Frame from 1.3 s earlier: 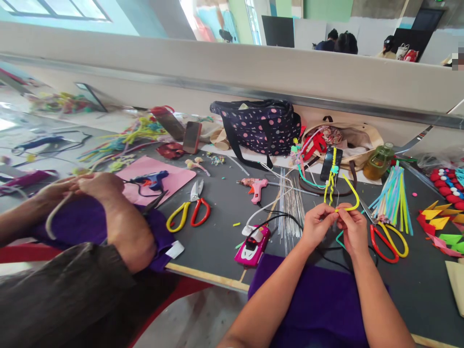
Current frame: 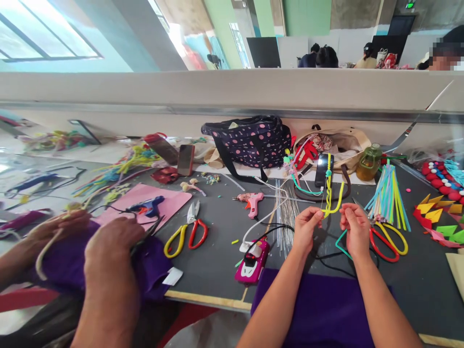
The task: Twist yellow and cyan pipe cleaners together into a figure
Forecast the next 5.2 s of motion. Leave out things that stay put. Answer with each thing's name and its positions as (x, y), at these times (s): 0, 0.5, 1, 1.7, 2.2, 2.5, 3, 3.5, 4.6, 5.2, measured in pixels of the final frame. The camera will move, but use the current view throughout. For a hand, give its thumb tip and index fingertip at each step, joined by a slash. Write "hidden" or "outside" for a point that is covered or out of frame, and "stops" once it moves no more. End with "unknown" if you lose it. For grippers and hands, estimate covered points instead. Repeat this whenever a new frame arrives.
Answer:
yellow and cyan pipe cleaner figure: (330, 193) (327, 192) (353, 204) (366, 216) (361, 209) (356, 207) (356, 205) (357, 205) (350, 203) (348, 205)
left hand: (323, 212)/(322, 215) (312, 219)/(311, 220) (328, 218)/(326, 219) (336, 222)/(336, 224) (333, 220)/(331, 222) (332, 219)/(330, 221) (330, 216)/(328, 219) (328, 214)/(328, 218) (332, 217)/(331, 217) (331, 219)/(333, 220)
right hand: (347, 209)/(343, 207) (352, 208)/(354, 206) (336, 215)/(336, 211) (335, 217)/(332, 213) (342, 209)/(340, 208) (350, 206)/(348, 207) (362, 205)/(354, 205) (329, 216)/(330, 213) (333, 213)/(334, 215) (334, 213)/(335, 215)

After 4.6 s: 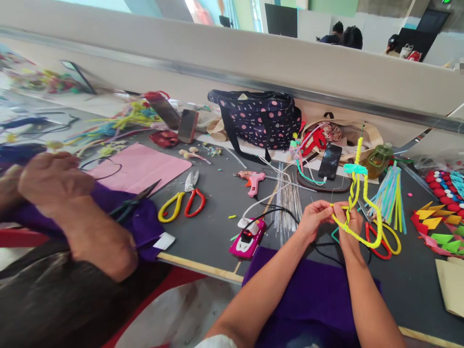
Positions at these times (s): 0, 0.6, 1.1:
yellow and cyan pipe cleaner figure: (355, 198) (352, 200) (326, 188)

